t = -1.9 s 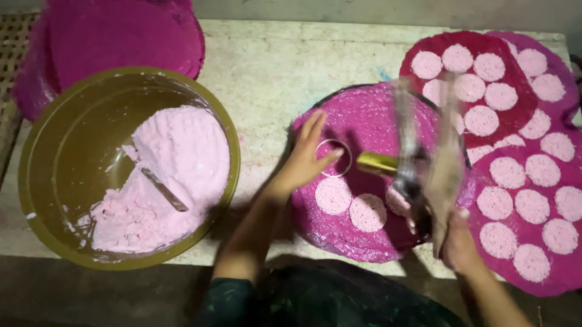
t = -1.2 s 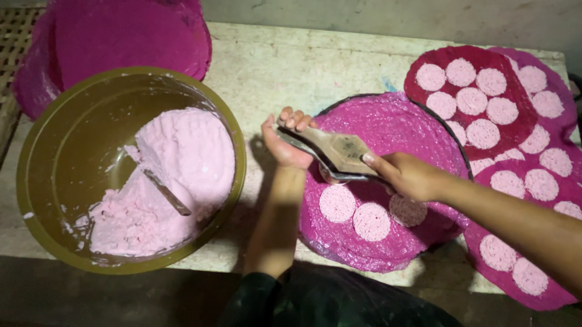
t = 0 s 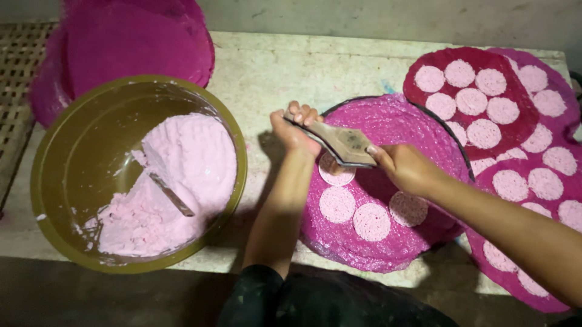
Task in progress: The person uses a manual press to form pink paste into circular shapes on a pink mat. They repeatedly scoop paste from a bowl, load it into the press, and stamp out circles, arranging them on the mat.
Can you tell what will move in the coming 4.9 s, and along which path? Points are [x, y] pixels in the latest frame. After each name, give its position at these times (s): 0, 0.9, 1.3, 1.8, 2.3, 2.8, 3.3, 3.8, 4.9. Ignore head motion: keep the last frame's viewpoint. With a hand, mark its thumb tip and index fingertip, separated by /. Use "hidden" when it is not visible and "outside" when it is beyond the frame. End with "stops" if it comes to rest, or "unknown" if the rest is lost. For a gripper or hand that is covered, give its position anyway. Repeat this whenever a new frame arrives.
wooden hand press with brass barrel: [342, 148] [489, 177] [544, 192] outside outside outside outside outside [57, 189]
white ring mold: [336, 168] [342, 159] [375, 125] [347, 120] stops
long metal knife: [171, 194] [171, 194] [171, 194] [171, 194] [171, 194] [171, 194] [116, 137] [143, 173] [143, 174]
left hand: [282, 107]/[292, 113] [361, 181]/[345, 139] [467, 193]/[482, 107] outside/[407, 326] outside/[98, 319] outside/[5, 228] [11, 206]/[12, 204] [23, 209]/[15, 202] [63, 209]/[63, 193]
right hand: [371, 148]/[377, 162] [522, 218]/[473, 225] [558, 227]/[513, 225] outside/[485, 316] outside/[251, 298] [76, 180]/[74, 161] [124, 154]/[117, 143] [131, 197]/[142, 194] [76, 213]/[46, 194]

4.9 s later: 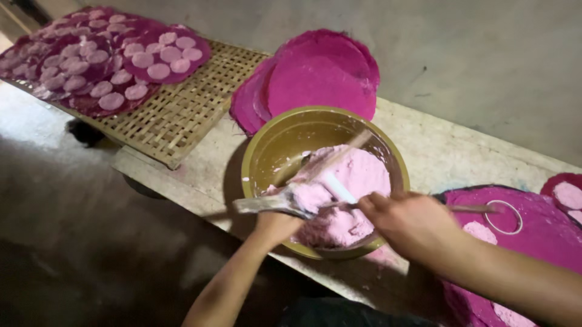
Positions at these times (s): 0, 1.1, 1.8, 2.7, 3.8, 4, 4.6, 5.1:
wooden hand press with brass barrel: [305, 191] [325, 202] [305, 188] [313, 185] [295, 166] [268, 148] [537, 307] outside
long metal knife: [405, 208] [400, 207] [447, 198] [430, 190] [337, 214] [349, 228] [330, 223] [330, 223]
left hand: [306, 208]/[302, 195] [332, 223]/[327, 191] [309, 203]/[304, 169] [312, 189]/[307, 154] [304, 176]/[263, 142] [281, 160]/[259, 144] [478, 321]/[480, 286] outside
right hand: [387, 220]/[363, 197] [365, 222]/[348, 208] [426, 215]/[402, 194] [392, 214]/[366, 189] [350, 226]/[342, 209] [359, 234]/[344, 220] outside outside

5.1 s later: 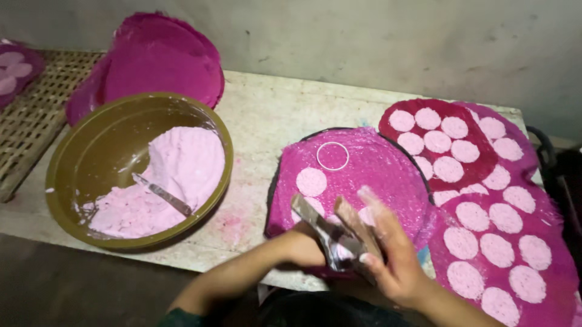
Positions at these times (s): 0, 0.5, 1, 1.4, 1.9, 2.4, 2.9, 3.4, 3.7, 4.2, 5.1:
wooden hand press with brass barrel: [344, 241] [433, 217] [431, 211] [421, 205] [429, 213] [429, 208] [336, 202] [315, 176] [297, 174] [309, 166] [310, 171]
left hand: [350, 257]/[351, 251] [312, 156]/[312, 154] [299, 220]/[289, 204] [302, 241]/[308, 222] [297, 241]/[301, 227] [295, 220]/[297, 200] [275, 154]/[294, 144] [253, 137]/[265, 133] [240, 142]/[250, 138] [257, 132]/[267, 132] [257, 133]/[266, 133]
right hand: [373, 259]/[383, 216] [429, 279]/[428, 239] [420, 272]/[418, 239] [408, 264]/[405, 237] [413, 270]/[406, 263] [414, 268]/[406, 269] [373, 230]/[343, 232] [348, 183]/[356, 219] [321, 180]/[336, 214] [329, 178]/[343, 191] [332, 181]/[342, 201]

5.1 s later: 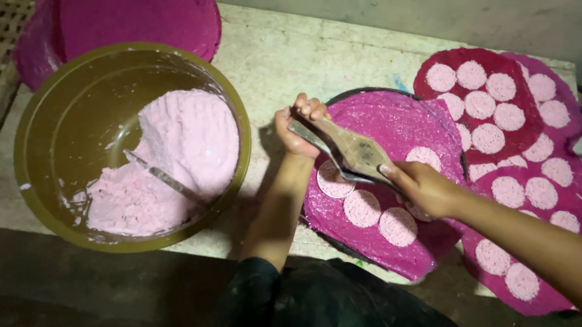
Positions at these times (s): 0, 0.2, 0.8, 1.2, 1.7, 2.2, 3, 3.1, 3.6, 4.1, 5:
wooden hand press with brass barrel: [353, 154] [348, 151] [501, 195] [567, 220] [556, 236] [433, 174] [419, 158] [413, 161] [422, 160] [417, 157] [572, 221]
white ring mold: [336, 179] [336, 179] [348, 177] [400, 168] [416, 183] [407, 185] [407, 185] [407, 185] [407, 185] [407, 185] [397, 173]
left hand: [284, 106]/[296, 105] [270, 96]/[296, 90] [343, 199]/[349, 148] [388, 190]/[402, 139] [422, 198]/[425, 147] [358, 101]/[381, 118] [351, 96]/[366, 112] [346, 95]/[362, 112] [355, 98]/[371, 114] [361, 93]/[383, 103] [404, 200]/[413, 147]
right hand: [382, 168]/[387, 186] [378, 173]/[372, 166] [520, 251]/[474, 213] [579, 281]/[532, 257] [560, 284]/[522, 260] [469, 188]/[456, 213] [450, 172]/[449, 183] [445, 175]/[441, 185] [458, 172]/[454, 187] [449, 174]/[441, 190] outside/[532, 241]

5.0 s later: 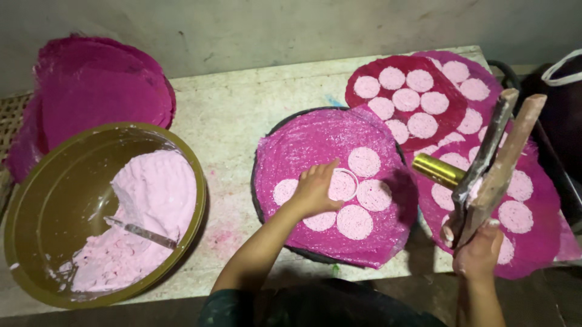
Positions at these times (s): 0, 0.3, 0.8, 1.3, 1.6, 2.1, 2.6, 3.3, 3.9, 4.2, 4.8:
wooden hand press with brass barrel: [475, 186] [455, 182] [335, 313] outside [63, 273] outside outside outside outside [6, 255] outside
white ring mold: [341, 184] [315, 155] [300, 156] stops
long metal knife: [143, 233] [143, 233] [143, 233] [143, 233] [124, 230] [92, 226] [149, 178] [93, 230] [91, 162] [102, 201] [104, 205]
left hand: [341, 206]/[336, 157] [335, 181]/[318, 126] [336, 314]/[339, 306] outside/[140, 318] [46, 308]/[63, 299] outside outside outside outside [9, 265]/outside outside
right hand: [499, 224]/[457, 214] [457, 219]/[438, 219] outside/[351, 272] [227, 317]/[240, 299] [37, 206]/outside [53, 258]/[57, 245] [91, 203]/[92, 201] [38, 266]/[38, 256] outside outside [57, 236]/[54, 223]

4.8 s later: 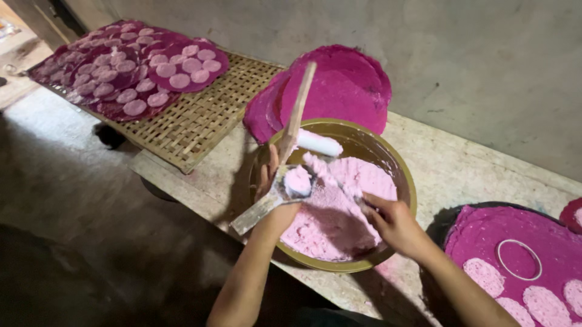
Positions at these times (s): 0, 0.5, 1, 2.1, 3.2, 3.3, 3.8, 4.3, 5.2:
wooden hand press with brass barrel: [293, 173] [316, 190] [296, 196] [294, 173] outside outside outside outside outside
long metal knife: [356, 198] [405, 202] [435, 202] [342, 205] [358, 212] stops
pink mat on round black tray: [518, 272] [518, 272] [518, 272] [518, 272] [518, 272] [518, 272] [518, 272] [507, 290] [505, 296]
left hand: [304, 185]/[285, 155] [314, 197]/[300, 163] [309, 210]/[303, 173] [306, 187]/[270, 151] outside outside [557, 304]/[563, 282] [453, 257]/[451, 246] [469, 317]/[478, 319]
right hand: [363, 212]/[358, 200] [364, 206]/[362, 200] [389, 214]/[368, 197] [348, 214]/[344, 209] outside outside outside outside outside

